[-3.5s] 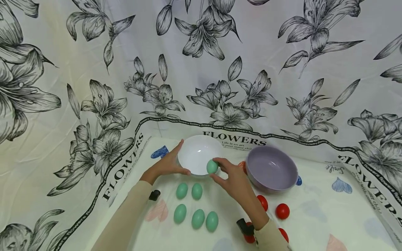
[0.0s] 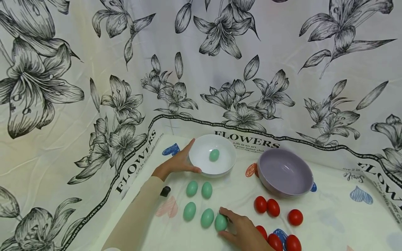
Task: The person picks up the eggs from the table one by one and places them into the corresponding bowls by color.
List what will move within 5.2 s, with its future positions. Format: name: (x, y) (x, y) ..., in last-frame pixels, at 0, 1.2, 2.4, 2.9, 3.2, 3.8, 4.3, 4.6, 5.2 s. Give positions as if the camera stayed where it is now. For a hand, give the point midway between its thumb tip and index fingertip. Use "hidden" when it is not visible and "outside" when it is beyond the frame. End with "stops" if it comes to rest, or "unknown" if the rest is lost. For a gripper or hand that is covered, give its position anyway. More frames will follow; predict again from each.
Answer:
mint green egg: (220, 222) (210, 149) (210, 154) (210, 155) stops
mint green egg: (207, 218) (207, 218) (207, 218) (207, 218) (207, 218) (207, 218) (207, 219) (206, 219) (213, 178)
right hand: (213, 225) (204, 150) (204, 154) (203, 148) (202, 143) (202, 192) (200, 222) (199, 222) (208, 180)

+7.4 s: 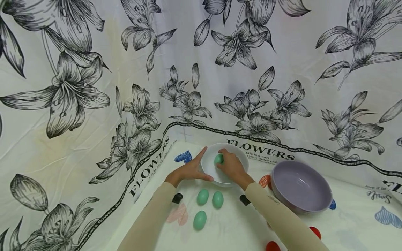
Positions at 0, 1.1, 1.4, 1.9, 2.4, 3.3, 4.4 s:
mint green egg: (200, 220) (200, 220) (200, 220) (202, 210) (218, 165) (213, 161) (213, 165)
right hand: (214, 158) (196, 213) (193, 220) (197, 210) (213, 168) (206, 162) (207, 164)

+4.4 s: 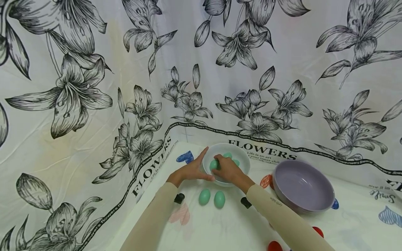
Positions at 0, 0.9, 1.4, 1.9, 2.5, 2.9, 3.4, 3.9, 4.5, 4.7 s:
mint green egg: (214, 165) (219, 172) stops
mint green egg: (219, 199) (219, 199) (219, 199) (219, 201) (220, 199) (217, 199) (222, 167) (219, 148) (217, 156) (217, 158)
right hand: (209, 164) (217, 152) (215, 191) (213, 202) (215, 202) (212, 201) (218, 170) (215, 150) (213, 156) (212, 158)

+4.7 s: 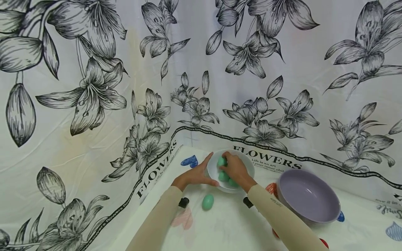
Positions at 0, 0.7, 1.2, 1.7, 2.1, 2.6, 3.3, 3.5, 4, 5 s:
mint green egg: (208, 202) (208, 202) (208, 202) (208, 202) (208, 202) (207, 201) (210, 204) (216, 191) (219, 161) (216, 172)
right hand: (217, 162) (217, 164) (220, 147) (207, 179) (205, 201) (202, 201) (203, 204) (210, 193) (213, 162) (209, 172)

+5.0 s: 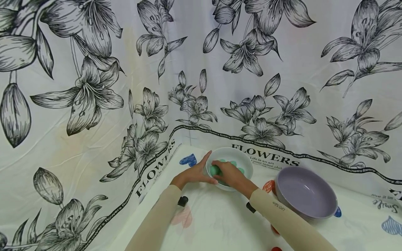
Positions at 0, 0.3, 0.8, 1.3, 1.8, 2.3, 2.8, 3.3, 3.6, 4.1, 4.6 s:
red egg: (276, 249) (276, 249) (276, 249) (276, 249) (276, 249) (276, 249) (276, 249) (276, 249) outside (286, 212) (295, 176)
left hand: (210, 165) (210, 166) (210, 165) (210, 165) (210, 164) (217, 166) (281, 232) outside outside (288, 213) (295, 178)
right hand: (208, 171) (209, 171) (232, 163) (317, 187) (320, 194) (320, 192) (319, 193) (318, 193) stops

